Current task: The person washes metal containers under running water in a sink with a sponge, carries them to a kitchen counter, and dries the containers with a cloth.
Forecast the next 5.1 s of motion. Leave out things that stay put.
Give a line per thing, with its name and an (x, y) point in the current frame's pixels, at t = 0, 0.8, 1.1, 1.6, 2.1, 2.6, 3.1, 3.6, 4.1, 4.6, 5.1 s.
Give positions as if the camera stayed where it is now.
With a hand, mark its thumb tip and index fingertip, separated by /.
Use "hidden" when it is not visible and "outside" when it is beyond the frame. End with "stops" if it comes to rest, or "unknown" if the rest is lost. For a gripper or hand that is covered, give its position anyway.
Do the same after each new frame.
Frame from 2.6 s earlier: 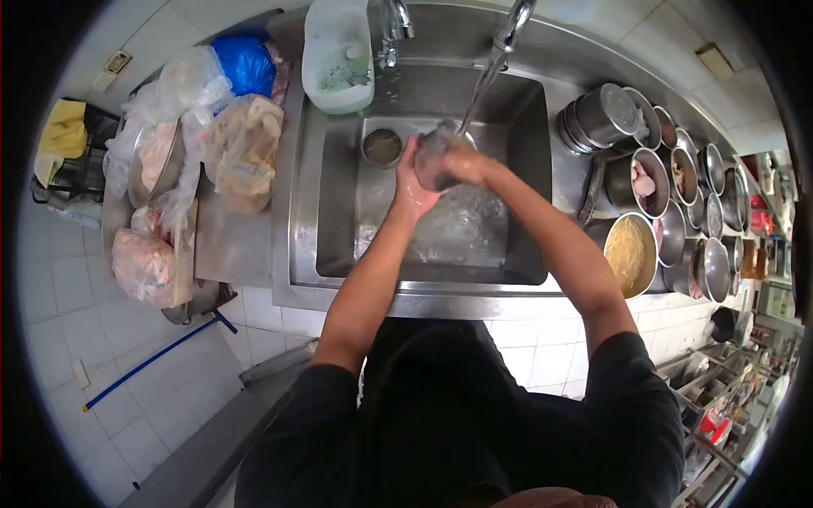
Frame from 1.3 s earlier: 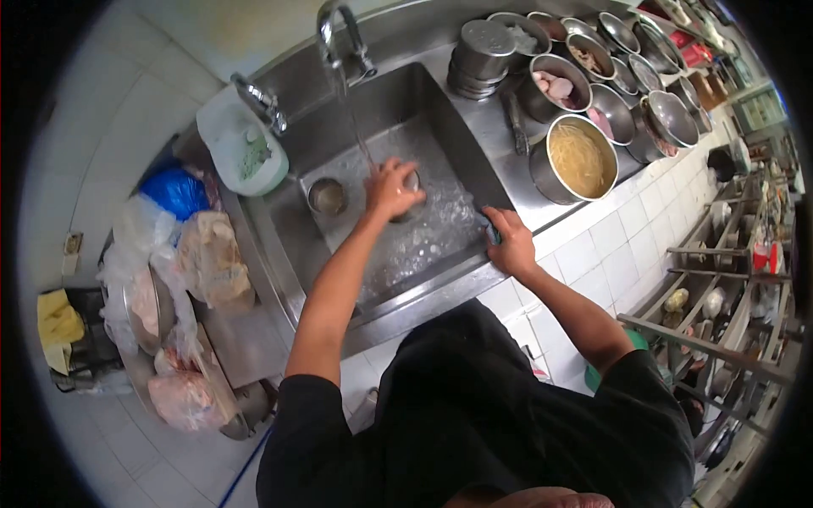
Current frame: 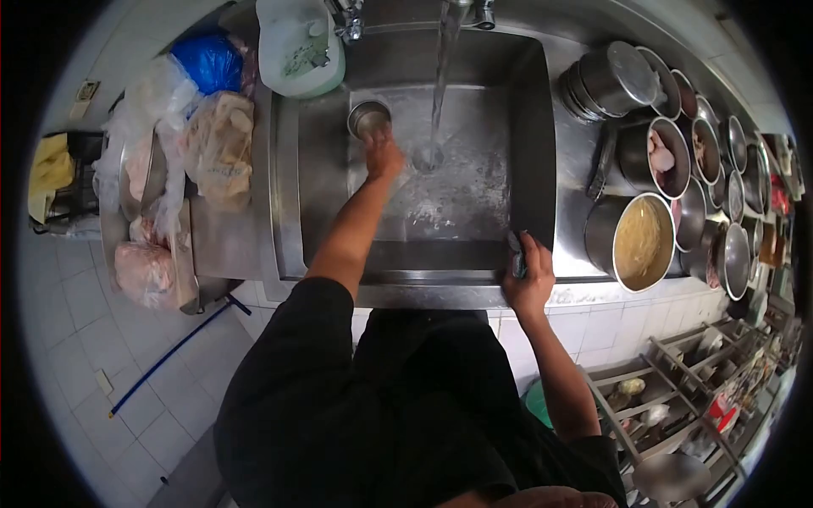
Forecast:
steel cylindrical container: (370, 121) (467, 167) (462, 153) (451, 123) (446, 179) (421, 133) (422, 104) (419, 120) (423, 117) (443, 132) (438, 137)
green and blue sponge: (517, 254) (517, 211) (478, 128) hidden hidden hidden hidden hidden hidden hidden hidden
left hand: (398, 148)/(387, 123) (454, 145)/(452, 142) (443, 131)/(435, 136) (428, 134)/(427, 139) (446, 141)/(440, 139) (402, 117)/(409, 82) (371, 88)/(399, 90) (377, 90)/(402, 94) (385, 95)/(415, 100) (399, 107)/(421, 117) (393, 109)/(419, 121)
right hand: (514, 259)/(523, 233) (509, 223)/(528, 199) (447, 130)/(473, 117) (478, 134)/(452, 135) (455, 146)/(460, 125) (413, 91)/(404, 90) (374, 129)/(394, 122) (389, 160)/(396, 145) (400, 162)/(398, 145) (415, 167)/(420, 151) (399, 172)/(408, 157)

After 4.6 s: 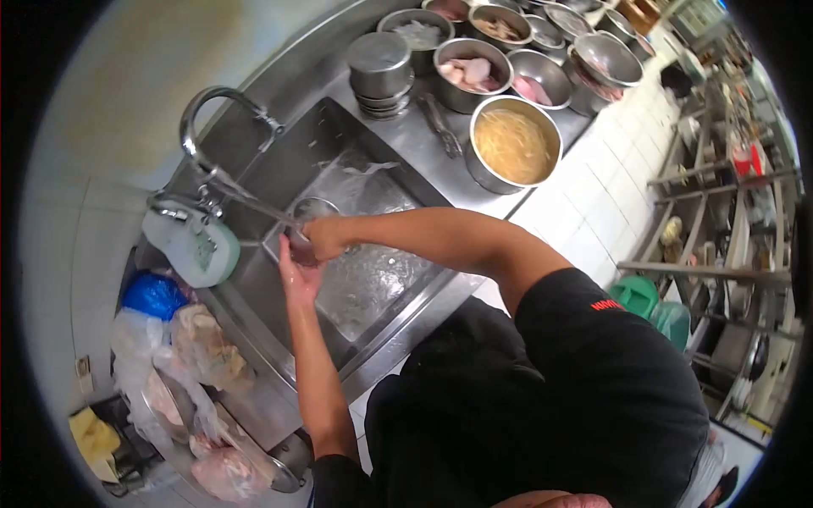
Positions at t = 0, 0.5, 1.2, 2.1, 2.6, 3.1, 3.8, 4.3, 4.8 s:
steel cylindrical container: (311, 226) (310, 232) (316, 235) (305, 227) (316, 242) (292, 249) (306, 243) (311, 213) (300, 232)
green and blue sponge: hidden hidden hidden hidden (321, 187) (326, 182) (348, 189) (363, 194) (310, 193)
left hand: (278, 234)/(300, 226) (275, 240)/(301, 230) (298, 245)/(299, 234) (312, 233)/(322, 239) (324, 242)/(317, 242) (286, 252)/(263, 223) (280, 250)/(304, 229) (297, 205)/(284, 198) (302, 226)/(300, 238)
right hand: (323, 261)/(319, 247) (313, 274)/(314, 259) (282, 262)/(282, 243) (329, 223)/(322, 225) (310, 238)/(308, 206) (302, 227)/(300, 217) (296, 255)/(299, 249) (339, 219)/(339, 206) (303, 234)/(288, 222)

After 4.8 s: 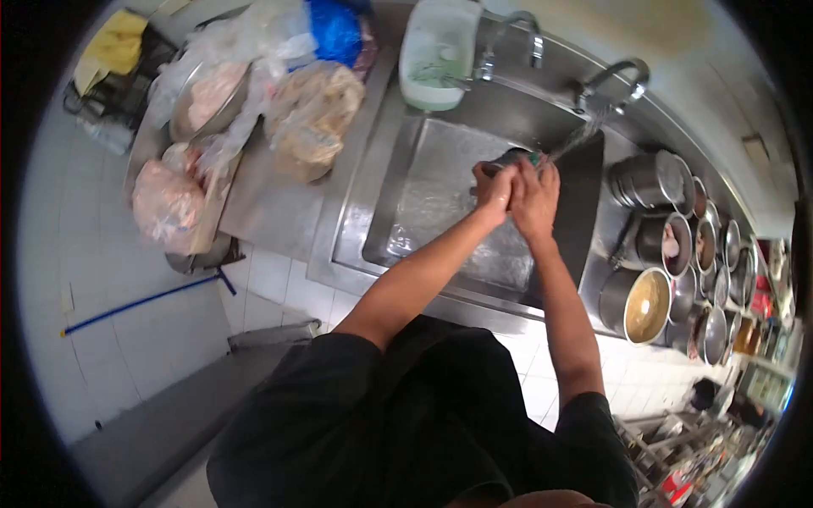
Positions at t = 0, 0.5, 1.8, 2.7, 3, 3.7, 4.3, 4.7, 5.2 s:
steel cylindrical container: (508, 168) (489, 209) (522, 177) (456, 129) (416, 39) (507, 191) (532, 176) (487, 129) (444, 21)
green and blue sponge: (535, 159) (455, 102) (429, 60) stops
chrome faucet handle: (581, 100) (581, 100) (581, 100) (581, 100) (581, 100) (581, 100) (583, 123) (583, 105) (587, 107)
left hand: (512, 166)/(487, 164) (489, 190)/(480, 189) (452, 206)/(451, 207) (422, 197)/(424, 195) (411, 192)/(413, 188) (496, 209)/(498, 177) (507, 203)/(510, 196) (467, 139)/(457, 127) (404, 25)/(426, 20)
right hand: (520, 176)/(523, 157) (452, 104)/(458, 87) (521, 203)/(526, 202) (475, 133)/(487, 129) (469, 25)/(457, 29) (511, 207)/(509, 201) (577, 136)/(578, 119) (574, 110)/(577, 98) (580, 96)/(584, 105)

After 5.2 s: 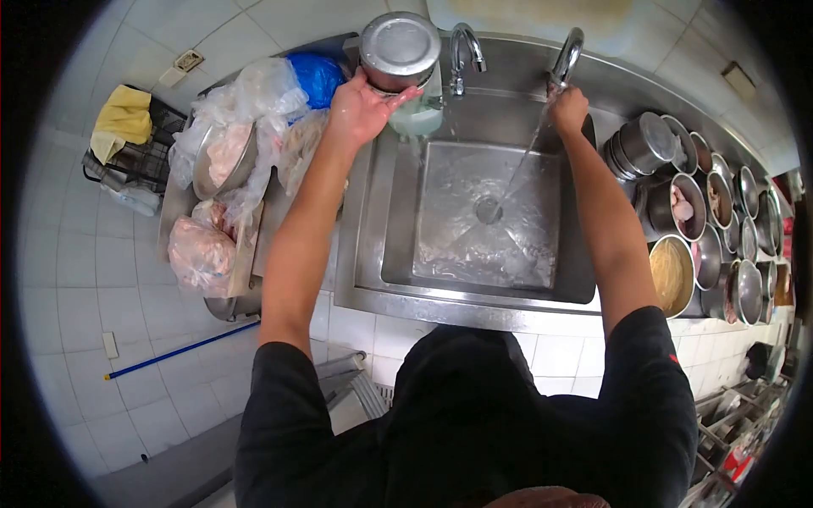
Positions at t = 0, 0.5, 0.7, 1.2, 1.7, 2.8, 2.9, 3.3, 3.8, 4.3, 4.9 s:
steel cylindrical container: (400, 53) (512, 220) (602, 211) (663, 126) (652, 155) (628, 459) (618, 468) (635, 484) (674, 481) (677, 477) (741, 437)
stack of steel containers: (640, 146) (640, 146) (640, 146) (640, 146) (617, 181) (568, 286) (604, 321) (704, 381) (742, 374) (764, 382) (774, 371)
left hand: (366, 67)/(385, 56) (472, 207)/(490, 210) (574, 193)/(585, 211) (590, 145)/(576, 159) (586, 158)/(589, 176) (547, 265)/(566, 275) (598, 311)/(604, 316) (712, 372)/(703, 377) (753, 361)/(743, 365) (771, 372)/(763, 378) (779, 360)/(773, 368)
right hand: (550, 84)/(558, 92) (568, 226)/(571, 199) (588, 247)/(642, 187) (656, 133)/(684, 107) (651, 179)/(668, 129) (629, 480)/(632, 461) (619, 489)/(621, 471) (631, 503)/(634, 485) (667, 497)/(671, 485) (671, 491)/(675, 479) (738, 451)/(743, 438)

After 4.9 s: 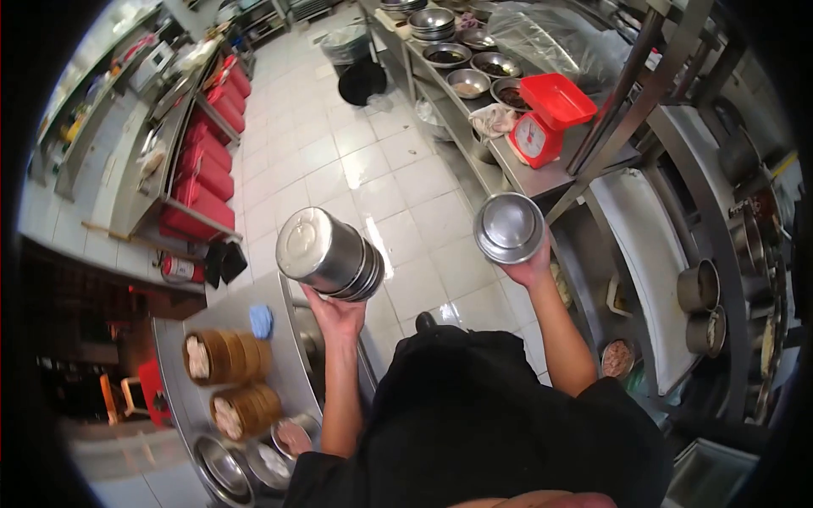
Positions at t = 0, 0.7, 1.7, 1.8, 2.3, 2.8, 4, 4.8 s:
steel cylindrical container: (511, 230) (462, 137) (406, 73) (404, 74) (406, 69) (415, 76) (310, 43) (262, 49)
stack of steel containers: (329, 255) (339, 81) (402, 15) (404, 13) stops
left hand: (301, 280)/(329, 260) (312, 99)/(342, 95) (387, 19)/(403, 22) (392, 17)/(407, 18) (392, 13)/(410, 23) (384, 37)/(380, 47) (262, 87)/(259, 88) (257, 55)/(255, 57)
right hand: (543, 214)/(507, 205) (485, 124)/(458, 123) (428, 70)/(416, 63) (425, 72)/(413, 66) (424, 70)/(417, 63) (434, 72)/(418, 71) (318, 33)/(316, 42) (259, 44)/(269, 48)

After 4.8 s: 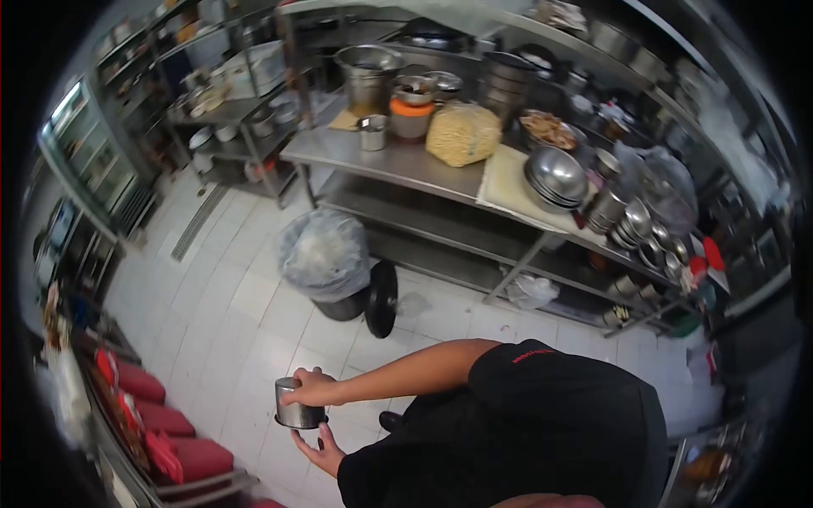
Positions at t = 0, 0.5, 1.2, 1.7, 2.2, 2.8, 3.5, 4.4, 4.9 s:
steel cylindrical container: (300, 403) (376, 364) (403, 379) (448, 326) (622, 273) (661, 291) (688, 304) (701, 299) (680, 282)
grey cloth: hidden hidden (686, 101) (714, 102) (752, 156) (668, 311) (683, 329) (704, 314) (674, 304)
left hand: (313, 426)/(296, 425) (372, 364)/(375, 369) (403, 370)/(385, 374) (446, 330)/(446, 331) (617, 268)/(615, 273) (657, 308)/(655, 304) (698, 303)/(696, 309) (694, 307)/(711, 284) (688, 268)/(680, 277)
right hand: (285, 400)/(299, 384) (639, 119)/(635, 114) (683, 87)/(681, 89) unknown

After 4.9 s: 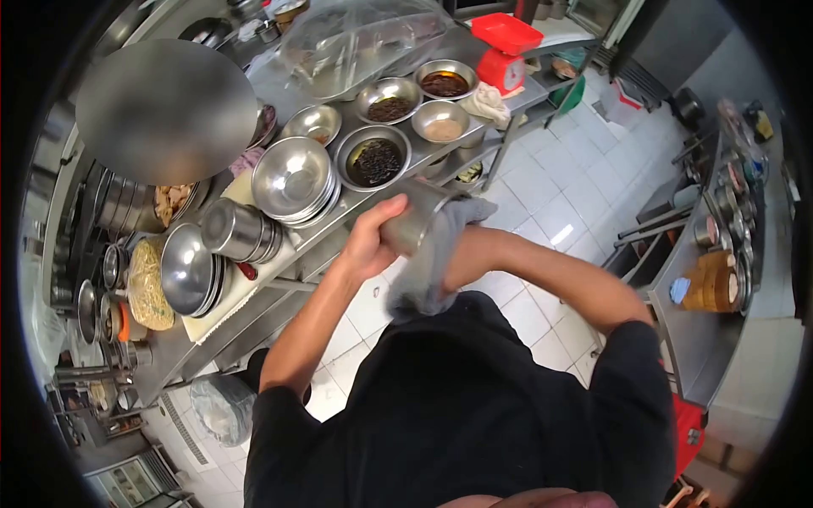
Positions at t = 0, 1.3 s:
steel cylindrical container: (414, 218) (410, 172)
grey cloth: (436, 258) (443, 209)
left hand: (401, 194)/(423, 188) (388, 163)/(398, 148)
right hand: (432, 290)/(423, 271) (441, 232)/(417, 222)

